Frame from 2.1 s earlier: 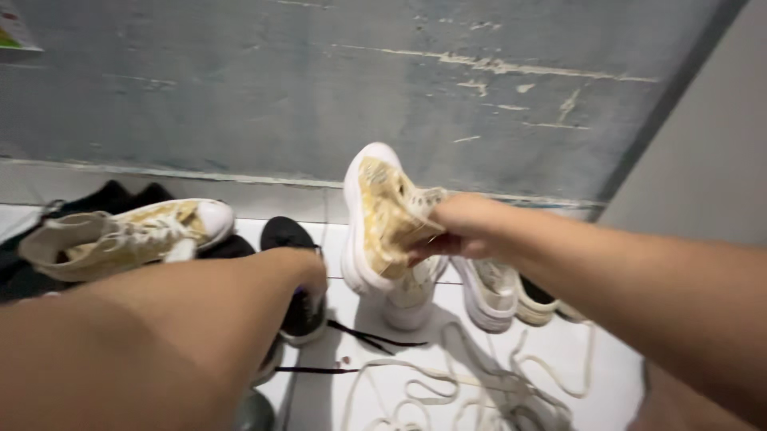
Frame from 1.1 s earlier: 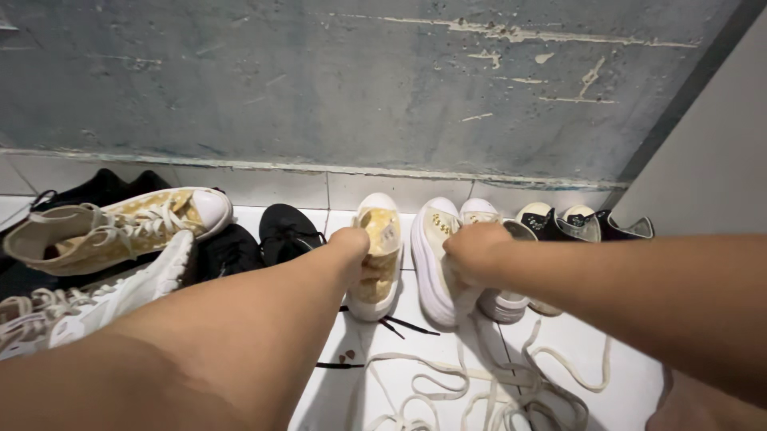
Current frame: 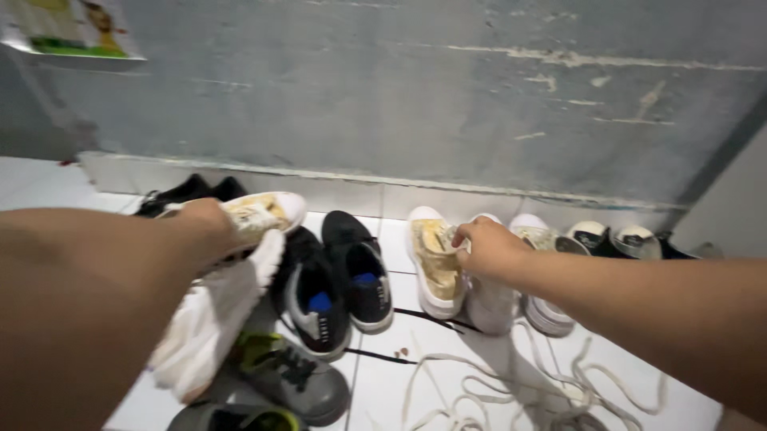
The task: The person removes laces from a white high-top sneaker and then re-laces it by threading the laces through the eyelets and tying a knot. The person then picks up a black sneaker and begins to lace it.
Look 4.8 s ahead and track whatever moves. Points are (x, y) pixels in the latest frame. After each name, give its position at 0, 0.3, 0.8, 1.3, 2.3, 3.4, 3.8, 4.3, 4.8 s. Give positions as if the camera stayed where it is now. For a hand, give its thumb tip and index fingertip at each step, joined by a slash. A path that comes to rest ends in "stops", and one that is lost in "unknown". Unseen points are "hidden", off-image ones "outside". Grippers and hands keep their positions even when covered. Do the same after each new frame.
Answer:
yellow high-top sneaker without laces: (436, 261) (419, 266) (475, 297) (475, 297) (475, 297) hidden hidden hidden hidden
yellow high-top sneaker with white laces: (240, 221) (235, 227) (381, 160) (578, 171) outside (766, 399) (724, 378) outside (710, 369)
white shoelace: (252, 217) (226, 214) (389, 139) hidden hidden (676, 279) (577, 228) (740, 284) (619, 226)
left hand: (219, 215)/(219, 212) (213, 200)/(215, 197) (369, 117)/(374, 118) (565, 123)/(562, 129) (695, 212)/(656, 192) (486, 283)/(480, 265) (472, 268)/(473, 253) (506, 271)/(504, 244) (477, 279)/(475, 263)
right hand: (461, 256)/(456, 247) (417, 250)/(412, 243) (418, 181)/(438, 167) (591, 163)/(548, 177) (660, 181)/(584, 228) (582, 230)/(570, 242) (649, 218)/(642, 237) (591, 228)/(590, 245) outside

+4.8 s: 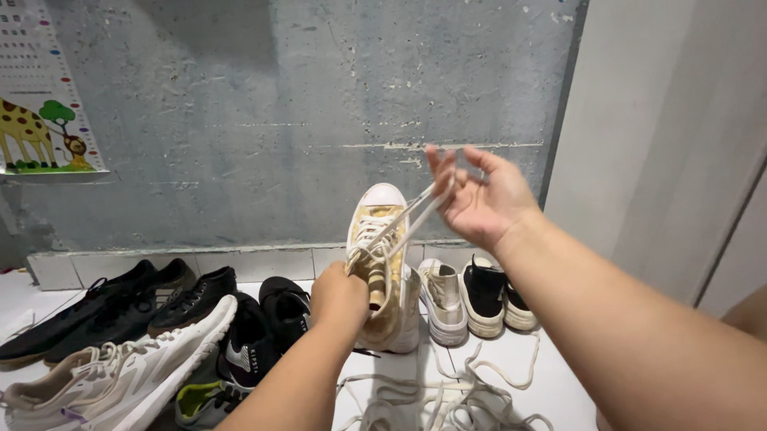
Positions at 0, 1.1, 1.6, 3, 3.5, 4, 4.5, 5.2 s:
yellow high-top sneaker with white laces: (380, 263) (396, 264) (423, 285) (378, 282) (377, 268) (381, 266) (373, 276) (376, 281)
white shoelace: (389, 230) (385, 234) (399, 233) (393, 243) (398, 232) (387, 242) (391, 228) (404, 241)
left hand: (347, 280)/(352, 275) (364, 272)/(367, 266) (390, 266)/(385, 262) (364, 238)/(354, 239) (348, 236)/(345, 234) (363, 235)/(357, 233) (343, 245)/(341, 240) (354, 238)/(345, 241)
right hand: (466, 150)/(445, 149) (389, 257)/(386, 239) (415, 223)/(409, 234) (383, 239)/(384, 242) (392, 220)/(393, 232) (386, 235)/(393, 244) (442, 154)/(447, 166) (404, 213)/(401, 212)

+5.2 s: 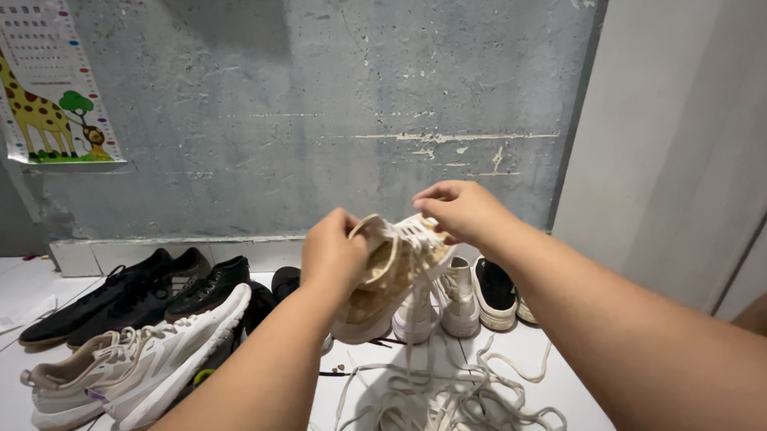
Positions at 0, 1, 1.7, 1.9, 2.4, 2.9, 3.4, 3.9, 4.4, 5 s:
yellow high-top sneaker with white laces: (389, 275) (410, 282) (392, 269) (394, 268) (407, 290) (414, 282) (434, 306) (418, 290) (416, 294) (444, 296)
white shoelace: (418, 236) (425, 246) (421, 225) (411, 233) (416, 242) (398, 242) (414, 255) (418, 244) (390, 260) (430, 254)
left hand: (367, 232)/(359, 234) (370, 239)/(371, 235) (351, 233)/(349, 234) (360, 227)/(352, 237) (383, 244)/(375, 250) (403, 278)/(388, 259) (371, 172)/(384, 205) (408, 264)/(409, 247) (407, 244)/(400, 238) (426, 175)/(391, 218)
right hand: (418, 207)/(416, 206) (410, 188)/(428, 211) (489, 171)/(483, 173) (434, 242)/(436, 266) (412, 264)/(428, 280) (423, 242)/(424, 249) (438, 258)/(441, 265) (436, 243)/(435, 250) (432, 239)/(430, 249) (468, 250)/(470, 256)

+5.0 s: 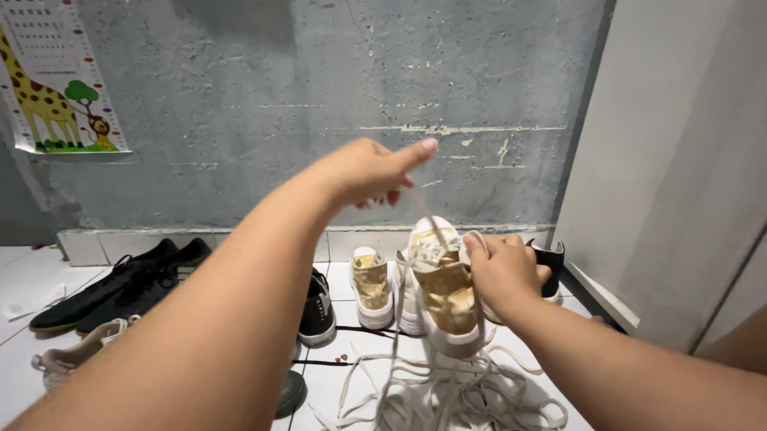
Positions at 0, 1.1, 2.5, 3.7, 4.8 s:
yellow high-top sneaker with white laces: (443, 285) (425, 297) (442, 232) (421, 230) (455, 273)
white shoelace: (429, 243) (407, 276) (438, 214) (423, 216) (456, 250)
left hand: (426, 163)/(390, 207) (420, 243)/(417, 252) (423, 121)/(437, 142) (420, 235)/(410, 238) (457, 26)/(449, 56)
right hand: (467, 240)/(470, 246) (450, 250)/(453, 264) (457, 276)/(448, 264) (446, 268)/(435, 246) (472, 287)/(460, 283)

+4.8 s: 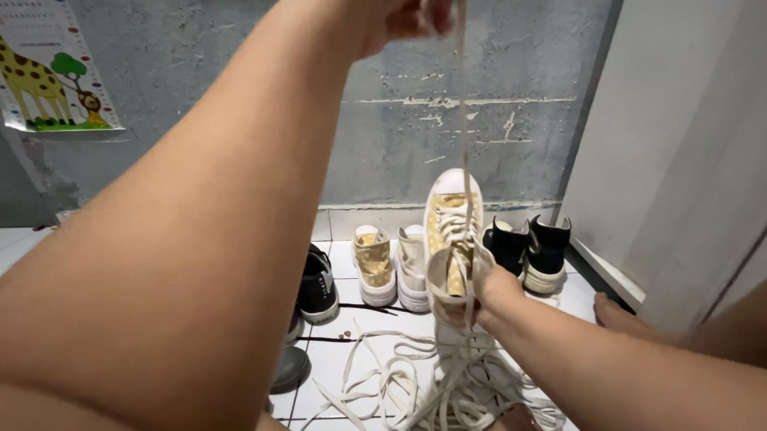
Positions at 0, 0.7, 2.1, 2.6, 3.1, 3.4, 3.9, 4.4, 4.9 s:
yellow high-top sneaker with white laces: (454, 245) (420, 210) (459, 232) (422, 197) (416, 212) (416, 214) (426, 220) (423, 240) (416, 234)
white shoelace: (457, 220) (428, 194) (465, 211) (426, 181) (427, 188) (426, 178) (434, 198) (427, 217) (421, 203)
left hand: outside (418, 215)/(417, 214) (411, 8)/(418, 47) (428, 211)/(409, 197) (428, 206)/(423, 195) (446, 203)/(431, 205) (511, 36)/(503, 72) outside (481, 183)/(476, 177)
right hand: (472, 259)/(460, 255) (448, 243)/(436, 229) (477, 256)/(467, 240) (447, 226)/(437, 213) (448, 242)/(434, 222) (444, 249)/(431, 217) (453, 250)/(448, 228) (454, 261)/(446, 248) (444, 247)/(437, 230)

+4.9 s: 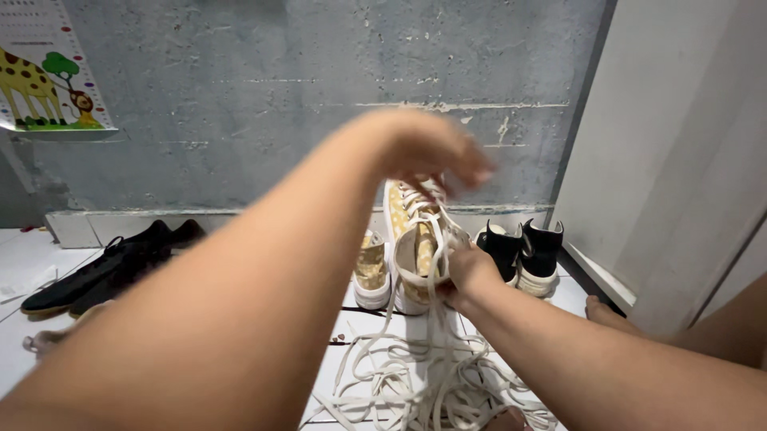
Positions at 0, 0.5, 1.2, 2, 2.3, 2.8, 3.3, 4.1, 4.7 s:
yellow high-top sneaker with white laces: (417, 237) (405, 214) (426, 232) (433, 239) (423, 231) (397, 221) (412, 230) (422, 230) (402, 226)
white shoelace: (422, 206) (425, 236) (438, 253) (433, 217) (424, 205) (400, 197) (414, 200) (419, 211) (401, 202)
left hand: (480, 186)/(476, 181) (412, 193)/(410, 181) (519, 184)/(509, 175) (506, 1)/(500, 23) (412, 170)/(404, 179) (406, 214)/(396, 220) (418, 177)/(424, 191) (389, 196)/(392, 211) (407, 204)/(396, 221)
right hand: (444, 250)/(437, 233) (437, 242)/(425, 226) (451, 242)/(443, 239) (463, 261)/(455, 253) (444, 255)/(437, 242) (435, 247)/(425, 232) (445, 249)/(434, 233) (445, 252)/(440, 236) (442, 251)/(432, 237)

